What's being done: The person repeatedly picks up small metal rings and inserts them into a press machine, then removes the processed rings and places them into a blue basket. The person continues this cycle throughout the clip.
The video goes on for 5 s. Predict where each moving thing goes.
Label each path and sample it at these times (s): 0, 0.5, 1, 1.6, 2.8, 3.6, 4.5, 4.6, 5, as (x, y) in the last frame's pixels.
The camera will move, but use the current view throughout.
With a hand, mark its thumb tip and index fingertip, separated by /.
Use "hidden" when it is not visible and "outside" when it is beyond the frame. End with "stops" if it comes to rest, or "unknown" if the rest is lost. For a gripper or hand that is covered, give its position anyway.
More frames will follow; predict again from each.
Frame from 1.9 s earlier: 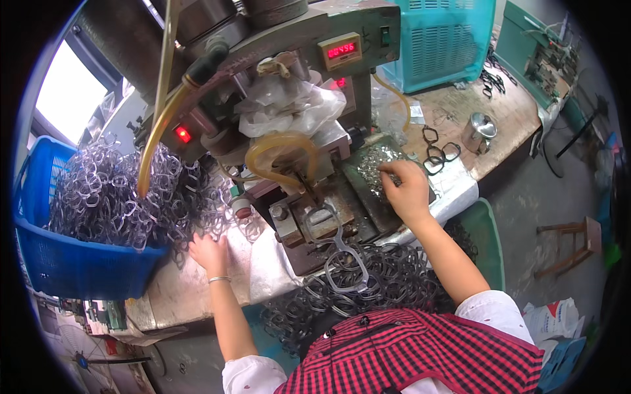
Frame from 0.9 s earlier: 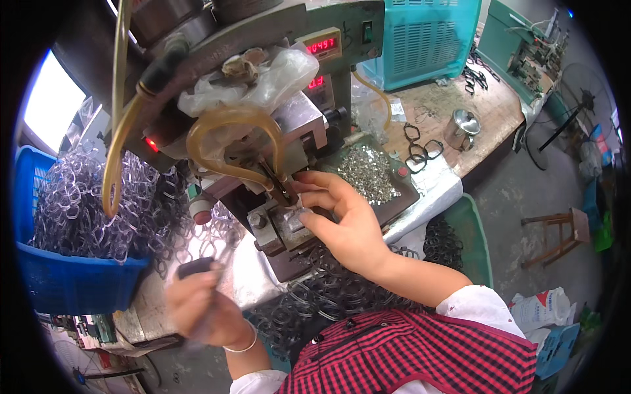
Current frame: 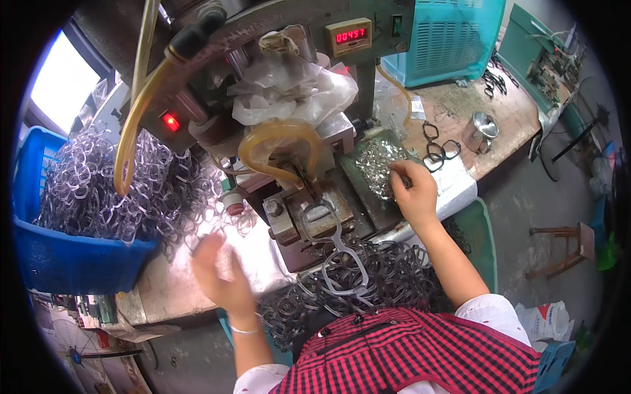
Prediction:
grey eyeglass frame: hidden (215, 239) (224, 241) (329, 230) (336, 244) hidden hidden hidden hidden
grey eyeglass frame: hidden hidden hidden hidden (220, 246) (299, 284) (334, 245) stops
left hand: (225, 250)/(218, 238) (210, 248)/(207, 251) (202, 251)/(212, 261) (370, 272)/(358, 278) (211, 240)/(212, 241) (307, 267)/(304, 266) (189, 197)/(175, 192) (195, 195)/(187, 198) (221, 244)/(218, 241)
right hand: (395, 173)/(394, 169) (401, 186)/(400, 182) (326, 195)/(329, 165) (382, 183)/(385, 171) (383, 193)/(381, 188) (348, 192)/(342, 172) (381, 177)/(385, 172) (377, 174)/(382, 166) (397, 176)/(396, 173)

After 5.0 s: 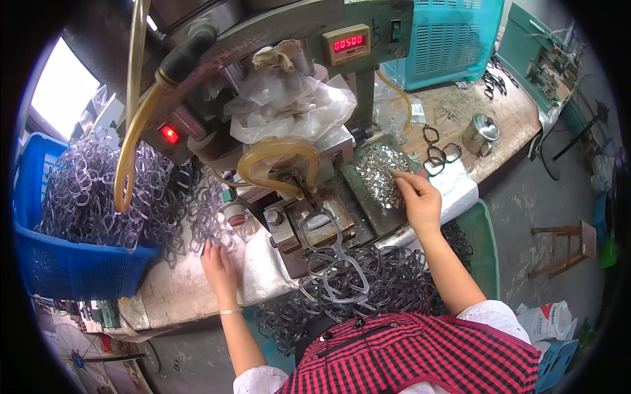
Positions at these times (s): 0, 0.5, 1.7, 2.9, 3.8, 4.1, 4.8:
grey eyeglass frame: (213, 239) (206, 258) (339, 251) (339, 251) hidden hidden hidden
grey eyeglass frame: hidden hidden hidden (192, 258) (337, 255) stops
left hand: (223, 250)/(220, 247) (193, 267)/(193, 254) (352, 302)/(336, 263) (191, 263)/(194, 246) (334, 266)/(343, 256) (203, 245)/(196, 233) (213, 236)/(201, 224)
right hand: (397, 181)/(396, 177) (320, 203)/(321, 181) (390, 177)/(389, 169) (328, 200)/(330, 170) (386, 178)/(386, 173) (389, 176)/(390, 171) (337, 194)/(335, 173)

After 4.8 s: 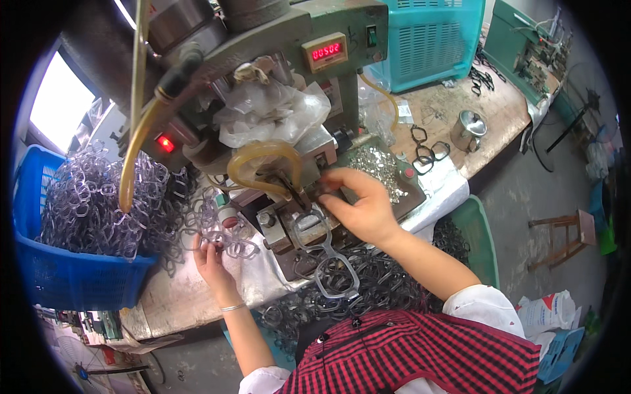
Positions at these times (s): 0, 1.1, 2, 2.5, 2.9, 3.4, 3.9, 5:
grey eyeglass frame: (227, 243) (329, 252) (329, 250) (329, 250) hidden hidden hidden hidden
grey eyeglass frame: hidden hidden (231, 245) (199, 266) (231, 282) (314, 273) (338, 246) (330, 251)
left hand: (211, 244)/(198, 233) (333, 260)/(335, 249) (225, 258)/(231, 238) (193, 254)/(207, 252) (222, 272)/(249, 263) (313, 253)/(337, 265) (332, 239)/(358, 259) (224, 252)/(223, 238)
right hand: (326, 197)/(323, 178) (377, 185)/(379, 180) (365, 196)/(362, 189) (311, 206)/(310, 175) (312, 203)/(311, 169) (350, 195)/(347, 179) (386, 174)/(385, 167) (317, 203)/(316, 181)

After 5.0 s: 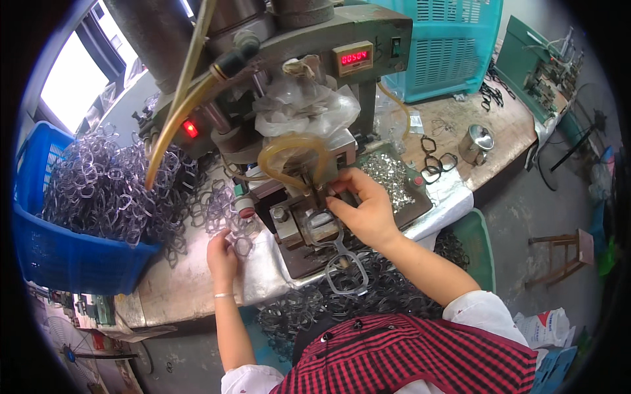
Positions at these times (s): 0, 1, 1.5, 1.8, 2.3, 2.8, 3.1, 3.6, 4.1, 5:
grey eyeglass frame: (235, 238) (338, 248) (340, 249) (340, 249) (340, 249) hidden hidden hidden hidden hidden
grey eyeglass frame: hidden hidden hidden hidden (233, 238) (325, 282) (337, 252) (340, 248) (340, 248) hidden
grey eyeglass frame: hidden hidden hidden hidden hidden hidden hidden hidden (242, 233) (289, 264)
left hand: (229, 246)/(228, 231) (336, 261)/(350, 250) (231, 217)/(226, 208) (251, 208)/(240, 206) (219, 251)/(212, 256) (317, 266)/(342, 254) (326, 234)/(342, 239) (309, 272)/(322, 263) (245, 225)/(240, 228) (286, 253)/(294, 247)
right hand: (330, 202)/(331, 181) (370, 197)/(371, 189) (388, 178)/(389, 175) (385, 180)/(386, 175) (330, 202)/(334, 173) (349, 201)/(346, 177) (382, 192)/(384, 186) (386, 185)/(387, 180) (391, 190)/(391, 185) (349, 204)/(343, 184)

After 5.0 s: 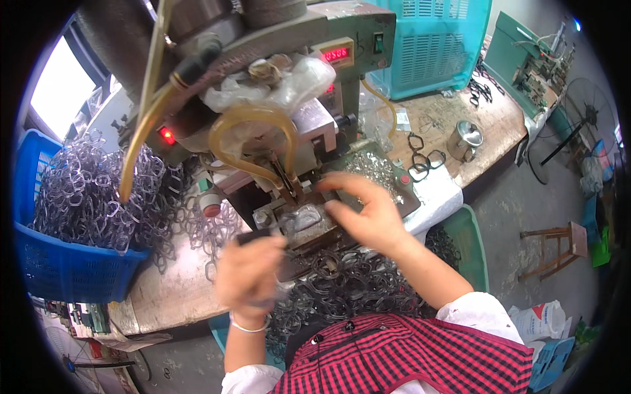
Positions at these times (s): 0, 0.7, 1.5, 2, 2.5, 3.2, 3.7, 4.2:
grey eyeglass frame: (271, 271) (322, 253) (322, 253) hidden hidden hidden hidden hidden
grey eyeglass frame: hidden hidden (201, 249) (292, 261) (313, 249) (318, 253) stops
grey eyeglass frame: hidden hidden hidden hidden hidden hidden (219, 254) (196, 269)
left hand: (268, 259)/(276, 253) (261, 263)/(256, 253) (200, 250)/(200, 258) (333, 300)/(310, 318) (352, 278)/(344, 284) (215, 232)/(209, 230) (226, 250)/(214, 238) (183, 276)/(189, 272)
right hand: (333, 206)/(326, 186) (379, 182)/(378, 178) (329, 202)/(324, 189) (305, 209)/(308, 175) (368, 192)/(370, 186) (366, 188)/(365, 181) (326, 202)/(323, 186) (304, 207)/(309, 173)

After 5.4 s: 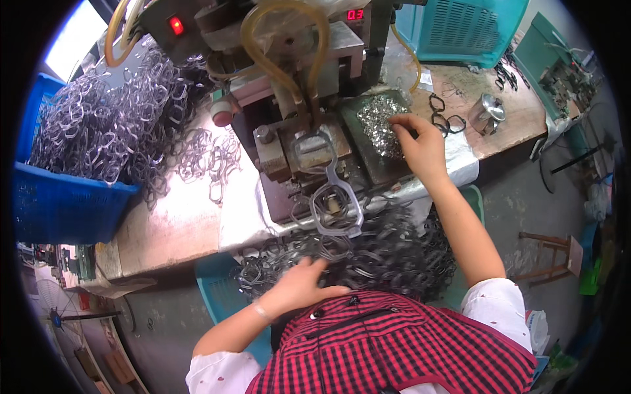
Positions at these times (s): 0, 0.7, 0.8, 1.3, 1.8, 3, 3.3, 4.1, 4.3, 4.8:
grey eyeglass frame: hidden (214, 190) (213, 190) (254, 200) (217, 118) (230, 115) (230, 172) (311, 170) (320, 167) (331, 175)
left hand: (345, 293)/(327, 259) (220, 203)/(212, 203) (217, 198)/(209, 199) (262, 209)/(231, 229) (215, 98)/(181, 111) (201, 100)/(175, 121) (256, 161)/(222, 178) (345, 228)/(313, 240) (366, 216)/(347, 223) (343, 234)/(331, 225)
right hand: (397, 128)/(394, 121) (325, 131)/(328, 104) (323, 131)/(329, 101) (306, 134)/(317, 102) (386, 132)/(389, 129) (308, 135)/(322, 104) (327, 142)/(334, 107) (347, 138)/(348, 131) (395, 114)/(395, 114) (390, 123)/(392, 119)

